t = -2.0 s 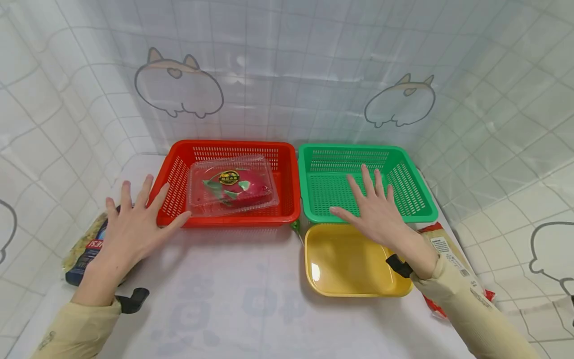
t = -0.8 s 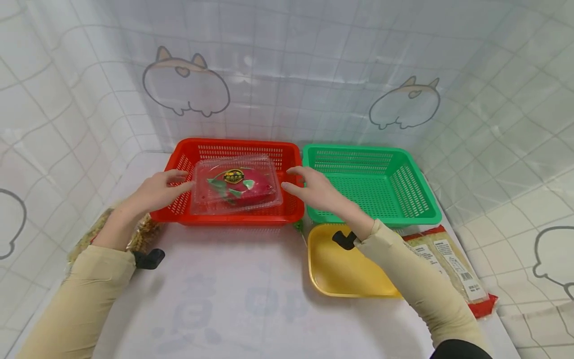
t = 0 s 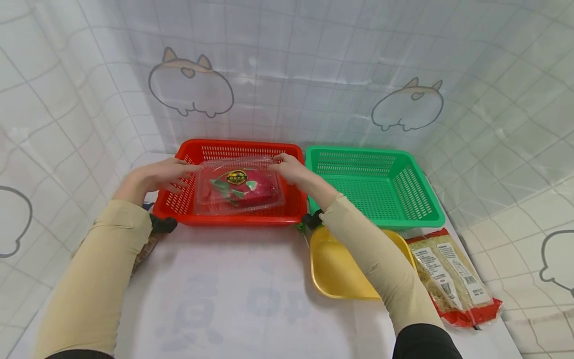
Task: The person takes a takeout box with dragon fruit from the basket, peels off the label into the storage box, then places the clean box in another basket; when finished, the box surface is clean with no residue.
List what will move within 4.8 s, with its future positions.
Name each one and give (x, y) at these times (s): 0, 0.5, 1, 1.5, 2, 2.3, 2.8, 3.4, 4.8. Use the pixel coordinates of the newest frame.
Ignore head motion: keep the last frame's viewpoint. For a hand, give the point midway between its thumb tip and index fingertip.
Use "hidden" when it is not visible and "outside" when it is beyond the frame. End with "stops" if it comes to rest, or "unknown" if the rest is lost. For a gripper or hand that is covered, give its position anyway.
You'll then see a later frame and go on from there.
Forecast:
left hand: (188, 169) (192, 165) (193, 169) (196, 171) (196, 168) (195, 164) (194, 161) (192, 160) (190, 149)

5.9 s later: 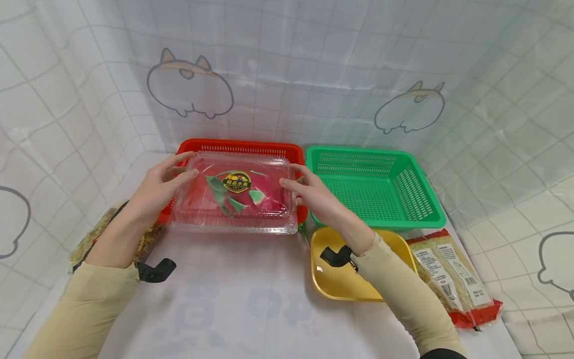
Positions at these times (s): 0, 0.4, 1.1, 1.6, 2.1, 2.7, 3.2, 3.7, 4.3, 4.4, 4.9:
clear plastic takeout box with dragon fruit: (236, 193) (234, 212) (227, 247) (229, 271) (234, 275) (240, 267) stops
black and yellow label sticker: (237, 182) (234, 201) (228, 236) (229, 263) (234, 269) (238, 260) stops
left hand: (184, 160) (177, 179) (175, 210) (179, 238) (187, 246) (191, 241) stops
right hand: (275, 172) (274, 187) (270, 216) (268, 241) (269, 249) (273, 242) (273, 243) (273, 248) (243, 264) (242, 262) (235, 257)

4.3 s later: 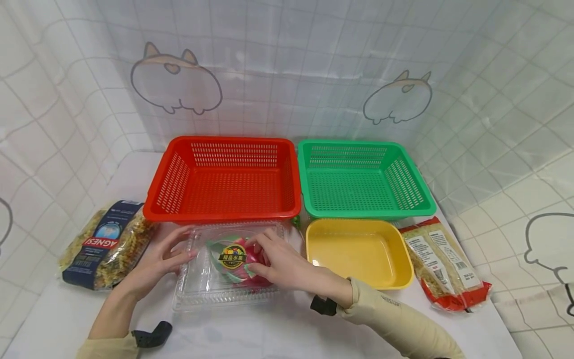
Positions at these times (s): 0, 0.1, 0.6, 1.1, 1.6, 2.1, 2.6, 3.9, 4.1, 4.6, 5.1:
black and yellow label sticker: (232, 257) (232, 257) (232, 257) (231, 258) (231, 258) (231, 259) (231, 258) (245, 247) (261, 245) (293, 234) (317, 241)
right hand: (238, 261) (237, 259) (230, 254) (226, 253) (226, 255) (227, 252) (228, 252) (245, 243) (256, 238) (292, 231) (314, 239)

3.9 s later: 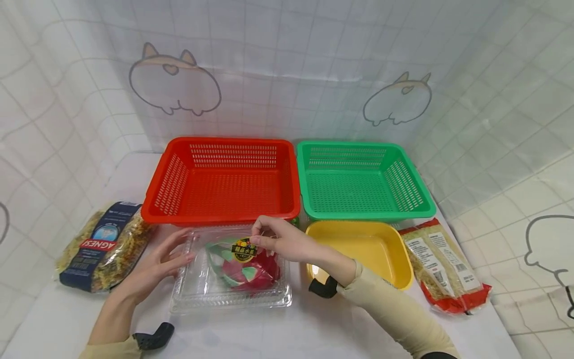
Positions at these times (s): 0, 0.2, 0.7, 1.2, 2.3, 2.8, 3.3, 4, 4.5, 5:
black and yellow label sticker: (244, 249) (260, 247) (292, 236) (316, 243) (320, 252) stops
right hand: (244, 245) (255, 240) (292, 233) (314, 241) (315, 252) (315, 252) (314, 253) (307, 252) (317, 253) (325, 255)

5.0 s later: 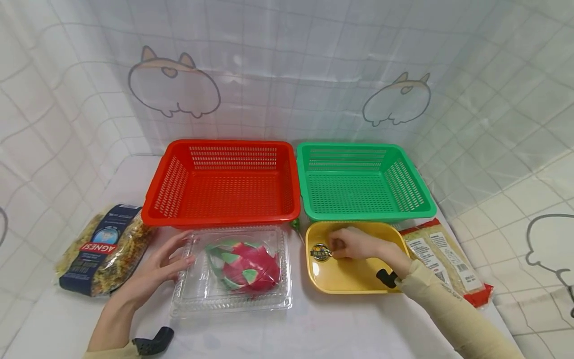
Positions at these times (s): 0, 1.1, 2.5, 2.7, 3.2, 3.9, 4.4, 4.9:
clear plastic takeout box with dragon fruit: (233, 271) (233, 271) (233, 274) (233, 274) (233, 276) (234, 276) (250, 258) (271, 239)
left hand: (181, 245) (181, 244) (175, 254) (176, 258) (175, 261) (171, 261) (185, 243) (210, 222)
right hand: (326, 256) (298, 247) (267, 244) (267, 244) (269, 247) (275, 247) (292, 233) (315, 216)

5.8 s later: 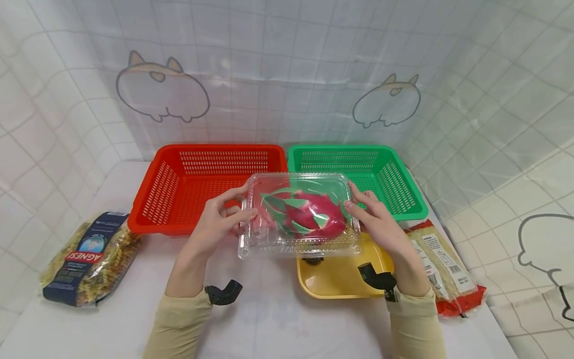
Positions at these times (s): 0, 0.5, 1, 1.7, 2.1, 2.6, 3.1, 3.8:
clear plastic takeout box with dragon fruit: (300, 214) (317, 206) (333, 203) (347, 197) (350, 192) (352, 186) (348, 182) (347, 185)
left hand: (244, 198) (264, 188) (281, 182) (297, 172) (297, 161) (305, 168) (300, 158) (301, 159)
right hand: (340, 192) (358, 185) (371, 183) (384, 178) (385, 172) (383, 165) (379, 163) (375, 169)

